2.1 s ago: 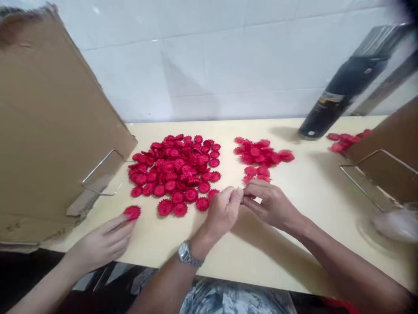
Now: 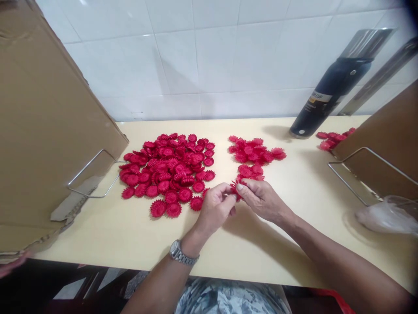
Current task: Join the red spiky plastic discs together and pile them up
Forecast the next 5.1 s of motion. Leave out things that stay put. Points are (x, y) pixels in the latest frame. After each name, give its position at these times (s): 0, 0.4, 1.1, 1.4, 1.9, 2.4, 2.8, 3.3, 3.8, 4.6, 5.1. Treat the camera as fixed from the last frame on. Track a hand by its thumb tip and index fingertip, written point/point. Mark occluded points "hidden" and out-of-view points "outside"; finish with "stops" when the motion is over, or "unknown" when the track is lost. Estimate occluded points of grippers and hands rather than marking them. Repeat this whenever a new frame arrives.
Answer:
red spiky plastic disc: (236, 189) (235, 191) (235, 193) (232, 191) (235, 192) (228, 193) (216, 196) hidden hidden hidden (221, 187)
left hand: (239, 194)/(238, 199) (233, 189)/(230, 198) (239, 191)/(233, 199) (235, 188)/(231, 197) (239, 191)/(234, 197) (234, 191)/(233, 185) (216, 185)/(218, 188) (206, 159)/(222, 166) (206, 157)/(229, 153) (219, 162)/(234, 157) (211, 170)/(223, 166)
right hand: (236, 186)/(243, 201) (236, 190)/(237, 196) (249, 197)/(248, 199) (368, 210)/(375, 196) unknown

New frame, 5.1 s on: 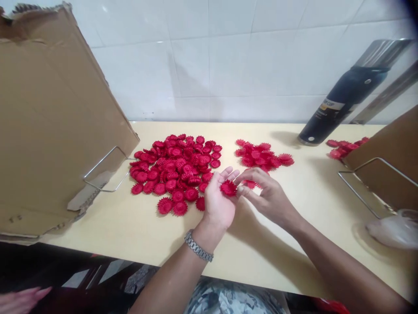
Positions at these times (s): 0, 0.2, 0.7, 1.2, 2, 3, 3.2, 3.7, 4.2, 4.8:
left hand: (220, 171)/(231, 168) (221, 170)/(234, 165) (223, 170)/(232, 164) (235, 184)/(232, 181) (238, 189)/(238, 192) (232, 188)/(231, 186) (227, 183)/(226, 191) (231, 186)/(230, 195) (230, 189)/(228, 182) (236, 187)/(230, 195)
right hand: (242, 185)/(238, 184) (238, 190)/(233, 190) (236, 193)/(235, 195) (241, 188)/(238, 191) (242, 190)/(238, 192) (242, 191)/(239, 179) (242, 189)/(237, 181) (237, 191)/(233, 190) (236, 192)/(232, 190) (239, 190)/(241, 194)

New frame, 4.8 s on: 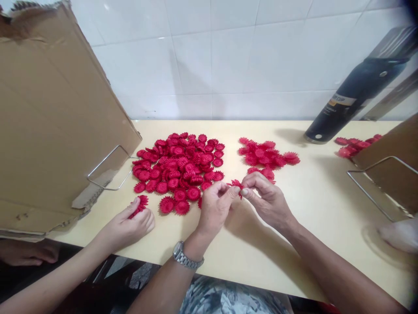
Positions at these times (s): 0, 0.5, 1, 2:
red spiky plastic disc: (236, 188) (229, 179) (239, 161) (239, 161)
left hand: (238, 186)/(233, 195) (231, 182)/(228, 189) (169, 199)/(177, 212) (243, 209)/(245, 195)
right hand: (242, 189)/(243, 194) (264, 166)/(265, 171) (252, 184)/(247, 182) (240, 201)/(241, 212)

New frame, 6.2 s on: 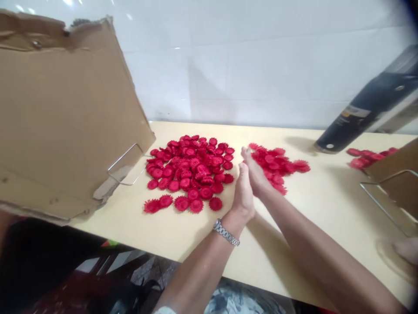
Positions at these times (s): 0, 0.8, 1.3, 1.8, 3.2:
left hand: (240, 163)/(252, 154) (238, 162)/(251, 157) (239, 163)/(256, 161) (242, 164)/(257, 164) (242, 170)/(237, 157)
right hand: (248, 150)/(240, 148) (249, 163)/(243, 158) (251, 170)/(242, 159) (252, 164)/(240, 158) (256, 161)/(247, 149)

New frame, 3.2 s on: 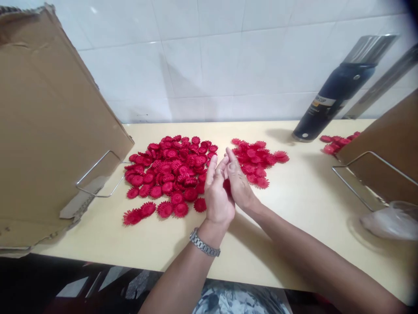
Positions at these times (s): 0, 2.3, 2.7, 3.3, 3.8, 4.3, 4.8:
left hand: (221, 169)/(216, 156) (218, 157)/(236, 150) unknown
right hand: (232, 160)/(225, 147) (231, 156)/(221, 145) (230, 160)/(221, 148) (241, 142)/(224, 146) (229, 195)/(226, 186) (230, 186)/(229, 188) (237, 185)/(241, 191)

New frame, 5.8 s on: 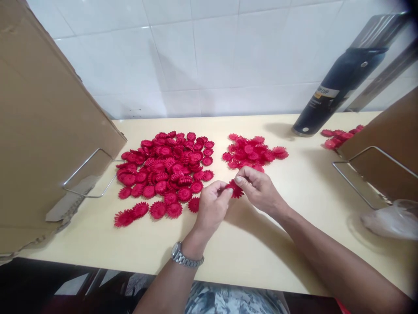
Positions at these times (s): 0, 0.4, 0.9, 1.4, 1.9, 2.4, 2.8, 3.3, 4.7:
red spiky plastic disc: (236, 188) (234, 185) (232, 189) (235, 186) (230, 184) (232, 180) (225, 181) (229, 185) (237, 194)
left hand: (235, 189)/(233, 195) (234, 185)/(228, 192) (232, 189)/(226, 197) (237, 191)/(235, 198) (224, 183)/(221, 194) (225, 177)/(226, 189) (228, 181)/(227, 181) (235, 187)/(238, 188) (237, 190)/(240, 194)
right hand: (233, 178)/(239, 187) (234, 174)/(242, 186) (232, 183)/(234, 186) (234, 177)/(242, 188) (231, 183)/(234, 187) (234, 177)/(240, 185) (225, 189)/(228, 184) (232, 182)/(232, 188) (240, 191)/(241, 184)

